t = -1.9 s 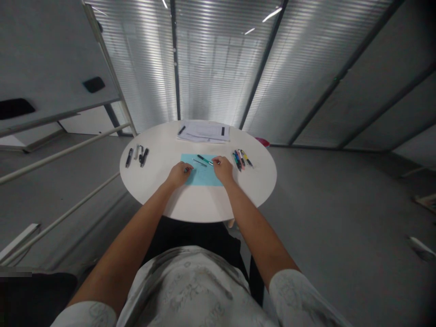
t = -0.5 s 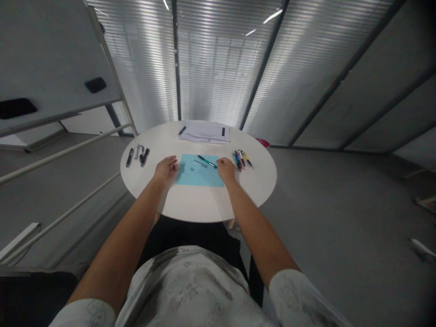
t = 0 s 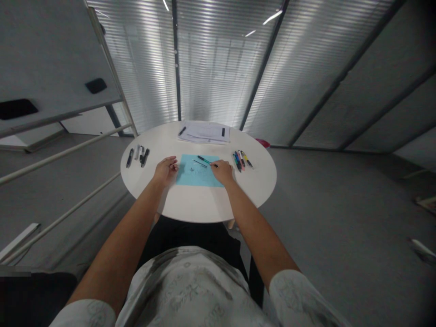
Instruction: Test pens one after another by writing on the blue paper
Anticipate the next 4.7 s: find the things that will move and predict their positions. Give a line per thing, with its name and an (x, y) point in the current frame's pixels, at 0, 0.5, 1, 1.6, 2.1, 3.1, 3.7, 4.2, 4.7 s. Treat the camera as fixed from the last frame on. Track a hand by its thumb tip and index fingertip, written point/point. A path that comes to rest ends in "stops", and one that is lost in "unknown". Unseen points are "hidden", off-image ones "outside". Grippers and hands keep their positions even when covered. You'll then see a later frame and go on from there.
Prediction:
green and black pen barrel: (207, 162) (209, 162) (221, 149) (217, 159) (209, 167) (198, 167) stops
thin ink refill: (200, 163) (200, 163) (200, 163) (200, 163) (200, 163) (185, 164) (179, 161) stops
left hand: (176, 161)/(174, 158) (177, 162)/(175, 158) (177, 161)/(175, 158) (178, 161)/(175, 158) (177, 161)/(175, 158) (187, 168)/(188, 163) (184, 162)/(185, 160) stops
right hand: (213, 166)/(210, 166) (214, 166)/(214, 164) (222, 156)/(225, 150) (217, 163)/(216, 159) (213, 168)/(211, 167) (200, 166)/(194, 166) (198, 166)/(199, 159) (201, 164)/(201, 165) (200, 165)/(200, 166)

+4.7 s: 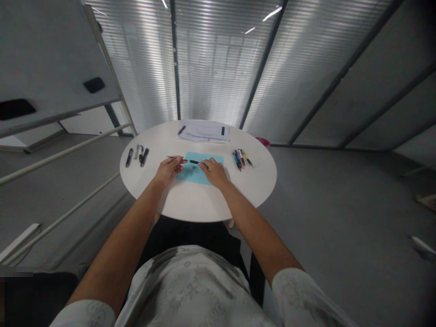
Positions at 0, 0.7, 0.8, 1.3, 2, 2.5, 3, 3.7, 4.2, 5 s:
thin ink refill: (177, 158) (194, 152) (194, 154) (188, 163) (181, 159) (182, 158) (188, 161) (189, 165) (190, 167) (190, 168)
left hand: (181, 159)/(182, 159) (184, 162)/(185, 160) (184, 162)/(184, 160) (187, 165)/(185, 164) (175, 160)/(173, 160) (176, 161)/(173, 161) (182, 165)/(181, 164) (191, 170)/(191, 165) (190, 167)/(188, 168) (188, 165)/(186, 166)

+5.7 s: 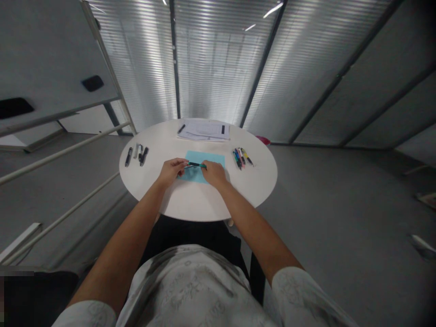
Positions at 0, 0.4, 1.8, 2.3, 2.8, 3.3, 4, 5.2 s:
green and black pen barrel: (198, 164) (198, 165) (219, 155) (215, 157) (214, 156) (210, 161) (209, 162) (212, 159)
right hand: (203, 167)/(202, 167) (204, 167)/(203, 167) (213, 153)/(210, 158) (206, 159)/(208, 166) (215, 159)/(213, 158) (211, 164)/(210, 163) (210, 164)/(210, 164) (213, 161)/(210, 159)

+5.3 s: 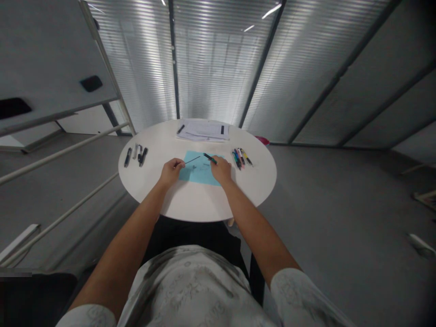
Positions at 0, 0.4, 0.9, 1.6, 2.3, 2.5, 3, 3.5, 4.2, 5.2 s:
green and black pen barrel: (212, 160) (213, 160) (210, 163) (218, 154) (210, 162) (210, 163) (208, 164) (198, 168) (199, 166) (201, 166)
right hand: (213, 161)/(209, 160) (214, 161)/(209, 160) (214, 165)/(210, 162) (215, 158)/(211, 156) (210, 165)/(209, 163) (209, 165)/(209, 164) (207, 164)/(208, 165) (198, 168)/(195, 167) (197, 168)/(195, 166) (204, 168)/(203, 169)

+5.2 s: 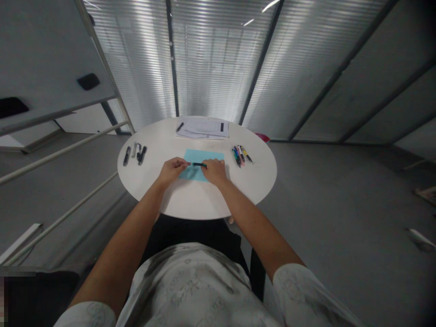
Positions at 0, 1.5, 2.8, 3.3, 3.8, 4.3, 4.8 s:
right hand: (203, 166)/(203, 167) (203, 167)/(203, 168) (193, 168)/(196, 165) stops

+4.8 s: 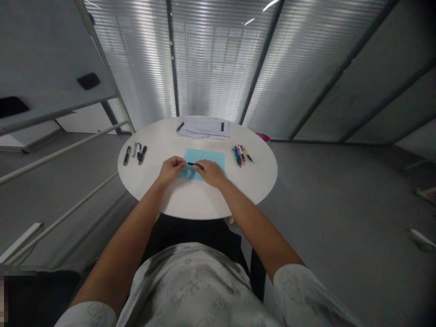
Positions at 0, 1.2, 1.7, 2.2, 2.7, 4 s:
left hand: (186, 165)/(185, 165) (186, 165)/(185, 160) (189, 171)/(192, 166) (190, 172)/(193, 169) (191, 173)/(195, 162) (185, 162)/(184, 163)

